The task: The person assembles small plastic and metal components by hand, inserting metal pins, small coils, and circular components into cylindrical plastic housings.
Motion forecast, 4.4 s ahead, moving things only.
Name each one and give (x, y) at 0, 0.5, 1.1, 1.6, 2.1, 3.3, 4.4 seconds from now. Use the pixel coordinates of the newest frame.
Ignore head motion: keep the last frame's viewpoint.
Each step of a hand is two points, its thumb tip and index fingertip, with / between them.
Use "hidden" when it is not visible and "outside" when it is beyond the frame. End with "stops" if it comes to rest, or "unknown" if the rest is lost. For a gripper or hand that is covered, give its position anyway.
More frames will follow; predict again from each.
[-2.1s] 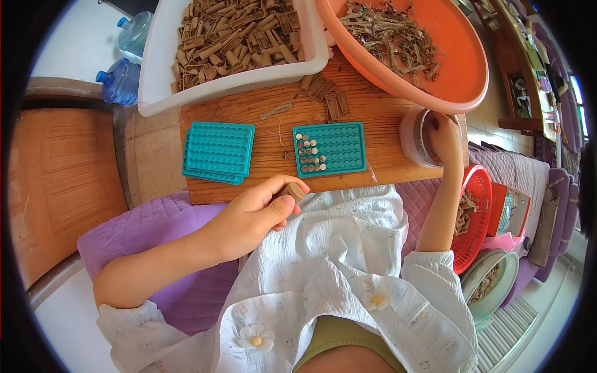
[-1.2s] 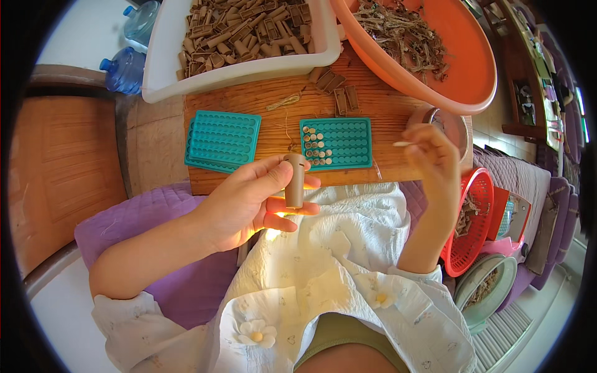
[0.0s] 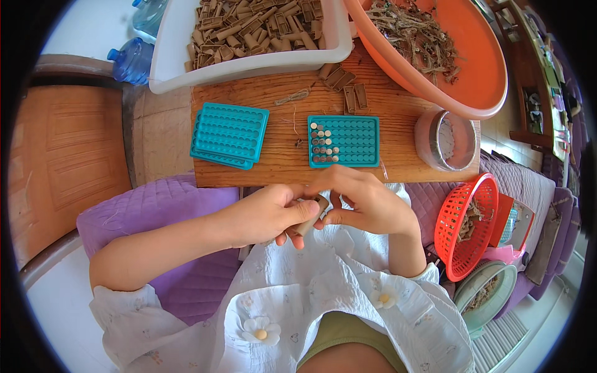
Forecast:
brown cylindrical plastic housing: (309, 214) (375, 192) hidden hidden hidden hidden hidden
coiled wire with small metal module: (293, 97) (293, 97) (293, 97) (302, 100) (313, 105) (294, 149) (291, 144)
brown plastic housing half with compartment: hidden hidden hidden hidden hidden outside (301, 121)
left hand: (319, 202)/(321, 211) (326, 204)/(328, 190) (318, 214)/(325, 206) (316, 241)/(324, 232) (287, 154)/(273, 103) (291, 159)/(290, 129) (278, 128)/(270, 104)
right hand: (325, 217)/(320, 197) (397, 194)/(391, 183) (446, 180)/(446, 173) (291, 128)/(290, 124) (298, 123)/(297, 123) (304, 2)/outside (296, 136)/(291, 106)

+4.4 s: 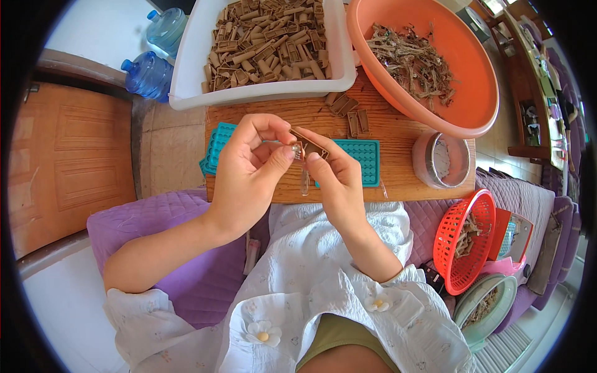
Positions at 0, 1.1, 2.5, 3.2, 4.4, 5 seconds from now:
coiled wire with small metal module: (301, 163) (287, 152) (279, 133) (307, 201) hidden hidden
brown plastic housing half with compartment: (310, 144) (297, 145) (278, 134) (281, 135) (301, 165) (312, 175)
left hand: (291, 149)/(285, 128) (281, 145)/(273, 130) (269, 127)/(287, 118) (265, 123)/(288, 116) (302, 158)/(307, 142) (314, 188)/(314, 158)
right hand: (306, 157)/(301, 130) (290, 160)/(284, 145) (303, 158)/(312, 143) (299, 163)/(303, 133) (345, 172)/(344, 163) (318, 182)/(324, 173)

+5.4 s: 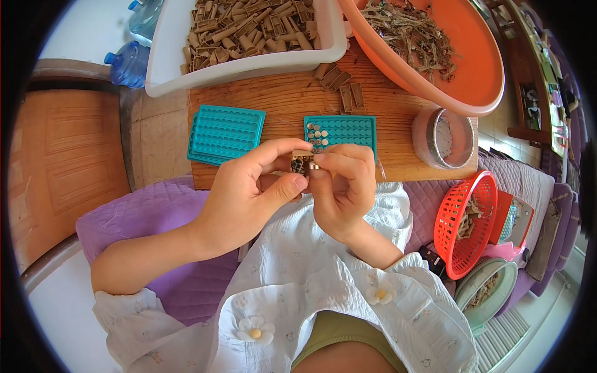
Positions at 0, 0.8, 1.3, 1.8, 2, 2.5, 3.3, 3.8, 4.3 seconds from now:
brown plastic housing half with compartment: (300, 163) (286, 165) (290, 158) (290, 159) (294, 161) (290, 163) (282, 172) (297, 169) (287, 164)
silver button cell battery: (313, 166) (287, 172) (290, 164) hidden hidden hidden hidden hidden hidden
silver button cell battery: hidden hidden hidden (303, 162) (301, 171) (295, 167) (286, 169) hidden hidden
silver button cell battery: hidden hidden hidden hidden hidden hidden hidden (319, 171) (293, 168)
left hand: (303, 177)/(306, 147) (286, 175)/(301, 155) (293, 168)/(301, 142) (294, 173)/(299, 146) (294, 177)/(299, 147) (290, 178)/(299, 152) (284, 172)/(299, 162) (298, 180)/(306, 159) (288, 175)/(292, 151)
right hand: (307, 165)/(313, 157) (329, 133)/(328, 126) (333, 136)/(332, 131) (304, 163)/(312, 159) (301, 169)/(310, 164) (302, 169)/(308, 161) (329, 146)/(331, 141) (315, 164)/(323, 159) (297, 170)/(301, 165)

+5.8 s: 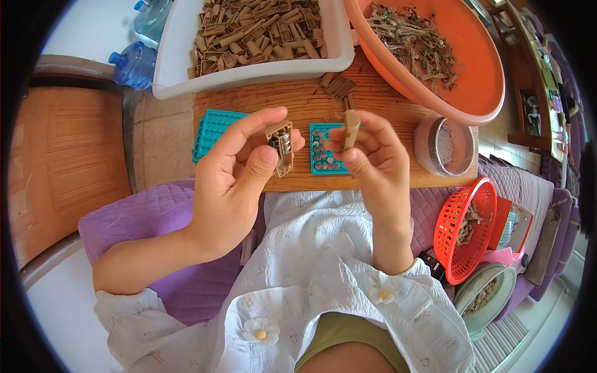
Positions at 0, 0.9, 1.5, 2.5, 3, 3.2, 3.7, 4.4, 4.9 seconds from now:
brown plastic housing half with compartment: (282, 147) (291, 158) (273, 147) (299, 184) stops
brown plastic housing cover half: (351, 130) (291, 148) (275, 145) (302, 184) (303, 189) (303, 187) (302, 185) (299, 188) (298, 188)
left hand: (273, 150)/(282, 112) (306, 178)/(300, 135) (278, 143)/(290, 130) (301, 176)/(319, 173) (304, 181)/(319, 180) (304, 181)/(319, 180) (302, 178)/(316, 178) stops
right hand: (341, 151)/(348, 117) (267, 177)/(277, 156) (319, 185)/(307, 168) (443, 133)/(442, 128) (442, 140)/(444, 122) (444, 140)/(443, 124) (440, 143)/(441, 126) (436, 153)/(441, 119) (434, 149)/(439, 118)

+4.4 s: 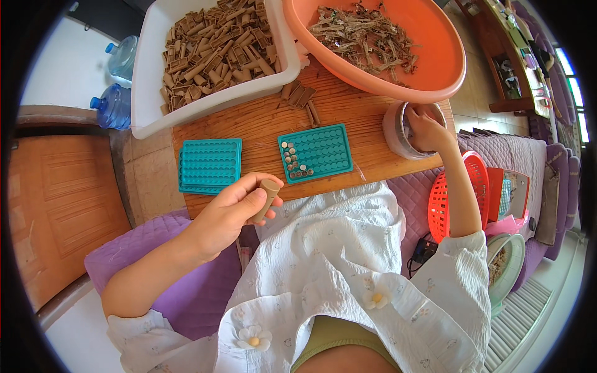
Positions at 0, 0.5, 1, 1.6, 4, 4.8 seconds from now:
left hand: (264, 190)/(281, 189) (263, 190)/(279, 187) (261, 189)/(275, 187) (262, 196)/(274, 193) (264, 203)/(277, 200) (265, 204)/(277, 201)
right hand: (409, 138)/(407, 103) (407, 135)/(405, 103) (427, 147)/(410, 141) (415, 121)/(406, 113) (417, 144)/(406, 146) (425, 127)/(414, 116)

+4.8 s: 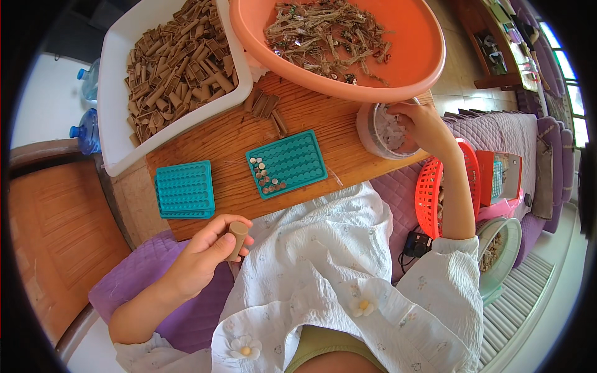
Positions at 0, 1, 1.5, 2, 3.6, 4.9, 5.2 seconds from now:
brown plastic housing half with compartment: (236, 239) (239, 241) (245, 239) (239, 228) (251, 232) hidden hidden
brown plastic housing cover half: (239, 239) (241, 241) (248, 239) (242, 228) (253, 234) hidden hidden
small clear plastic tab: hidden (397, 128) (397, 135) (245, 217) hidden hidden hidden
brown plastic housing half: hidden hidden hidden hidden hidden (178, 58) (208, 178)
left hand: (235, 234)/(249, 226) (238, 236)/(252, 229) (238, 236)/(249, 220) (222, 215)/(244, 204) (236, 217)/(258, 217) (180, 67)/(181, 49) (205, 169)/(224, 153)
right hand: (405, 123)/(393, 112) (409, 125)/(406, 123) (402, 127)/(399, 126) (251, 208)/(249, 204) (262, 216)/(258, 209) (353, 36)/(353, 28) (359, 27)/(360, 25)

